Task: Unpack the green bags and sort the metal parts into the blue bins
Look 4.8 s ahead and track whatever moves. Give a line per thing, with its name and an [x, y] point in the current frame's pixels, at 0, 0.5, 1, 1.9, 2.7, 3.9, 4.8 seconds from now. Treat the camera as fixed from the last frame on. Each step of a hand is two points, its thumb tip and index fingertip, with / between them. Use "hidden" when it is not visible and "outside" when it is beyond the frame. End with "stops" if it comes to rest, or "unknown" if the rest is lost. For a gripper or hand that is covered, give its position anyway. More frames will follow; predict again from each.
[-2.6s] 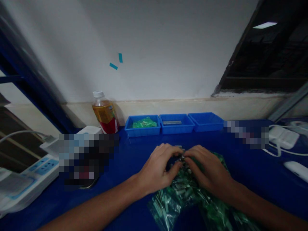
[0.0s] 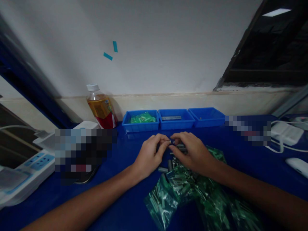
small shiny metal part: [171, 142] [191, 119] [199, 118] stops
left hand: [168, 143]/[170, 146] [169, 153]/[172, 150] [168, 149]/[170, 152] [172, 158]/[175, 160] [173, 154]/[173, 157] [168, 141]/[170, 141] [168, 147]/[170, 148]
right hand: [172, 146]/[171, 143] [192, 120]/[193, 120] [198, 112]/[200, 115] [180, 159]/[179, 160] [178, 160]/[176, 155] [177, 145]/[177, 137] [173, 148]/[171, 148]

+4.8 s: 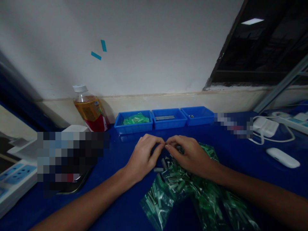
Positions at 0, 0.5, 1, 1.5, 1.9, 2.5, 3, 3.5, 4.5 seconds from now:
small shiny metal part: hidden hidden hidden [168, 148] [167, 148] [169, 148] [169, 149] [175, 137] hidden
left hand: [163, 146]/[164, 148] [152, 145]/[157, 140] [169, 148]/[163, 145] [166, 151]/[167, 146] [166, 150]/[167, 151] [167, 154]/[169, 148] [167, 150]/[165, 156] [163, 156]/[169, 157] [163, 164]/[170, 161]
right hand: [167, 148]/[166, 147] [171, 145]/[168, 144] [169, 155]/[167, 152] [172, 149]/[171, 152] [172, 150]/[169, 150] [173, 150]/[171, 153] [173, 153]/[169, 149] [178, 137]/[177, 140] [196, 112]/[198, 113]

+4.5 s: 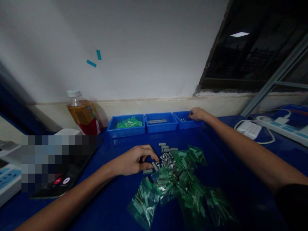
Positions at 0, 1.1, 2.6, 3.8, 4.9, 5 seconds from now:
small shiny metal part: hidden [154, 151] [150, 145] hidden hidden hidden
left hand: [153, 166]/[160, 163] [149, 155]/[152, 157] [149, 149]/[149, 149] [153, 150]/[152, 147] [154, 148]/[155, 149] [155, 149]/[156, 152]
right hand: [187, 116]/[190, 117] [156, 153]/[157, 152] [152, 145]/[152, 151] [172, 131]/[171, 126] [159, 152]/[156, 148] [159, 152]/[156, 151]

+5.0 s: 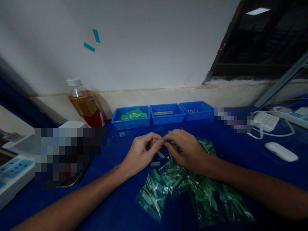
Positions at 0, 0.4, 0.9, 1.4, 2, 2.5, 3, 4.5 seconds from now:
small shiny metal part: [164, 140] [195, 103] hidden hidden hidden hidden hidden hidden
gray metal cylinder: [161, 155] [162, 156] [161, 147] [168, 148] [162, 157] [156, 147] [162, 139] [156, 114]
left hand: [162, 141]/[163, 144] [161, 157]/[163, 154] [160, 147]/[162, 147] [164, 143]/[163, 148] [160, 143]/[162, 145] [156, 139]/[159, 139] [160, 138]/[158, 142] [163, 155]/[163, 155]
right hand: [166, 145]/[163, 143] [195, 104]/[195, 106] [193, 106]/[195, 107] [171, 156]/[167, 152] [172, 156]/[166, 153] [161, 147]/[160, 147] [163, 143]/[159, 141] [164, 115]/[160, 117]

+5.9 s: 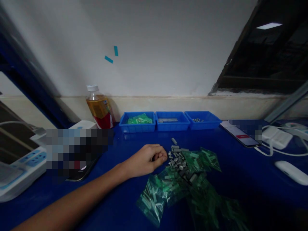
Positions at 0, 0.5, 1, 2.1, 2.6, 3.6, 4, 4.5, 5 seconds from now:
gray metal cylinder: hidden hidden [159, 158] [166, 146] [165, 121] [162, 120] hidden hidden hidden
small shiny metal part: hidden hidden hidden hidden hidden [163, 151] [160, 144] [164, 149] [164, 148]
left hand: [164, 159]/[164, 163] [164, 159]/[165, 162] [159, 160]/[159, 161] [165, 149]/[163, 152] [166, 163]/[170, 165] [163, 153]/[164, 153] [160, 145]/[159, 145] [165, 153]/[164, 148] [164, 148]/[161, 150]

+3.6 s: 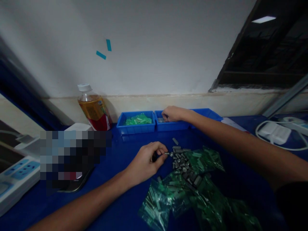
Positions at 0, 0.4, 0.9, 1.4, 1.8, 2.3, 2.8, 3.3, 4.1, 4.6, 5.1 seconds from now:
small shiny metal part: [167, 153] [163, 146] [167, 151] [168, 150] [203, 110] hidden hidden hidden hidden hidden hidden
small shiny metal part: hidden hidden hidden hidden hidden [164, 153] [168, 156] [170, 160] [171, 157] [171, 157] [204, 110]
left hand: [167, 155]/[167, 155] [163, 147]/[162, 147] [169, 156]/[167, 150] [167, 151]/[165, 152] [168, 162]/[179, 156] [163, 155]/[166, 153] [169, 158]/[168, 147] [171, 164]/[170, 157] [171, 162]/[171, 156] [170, 157]/[168, 164] [164, 163]/[168, 163]
right hand: [168, 120]/[166, 121] [168, 130]/[169, 130] [172, 153]/[172, 155] [171, 155]/[169, 155] [205, 112]/[205, 113] [203, 111]/[204, 110] [174, 165]/[168, 160] [175, 163]/[173, 163] [177, 159]/[175, 160] [174, 161]/[172, 160] [207, 112]/[206, 112]

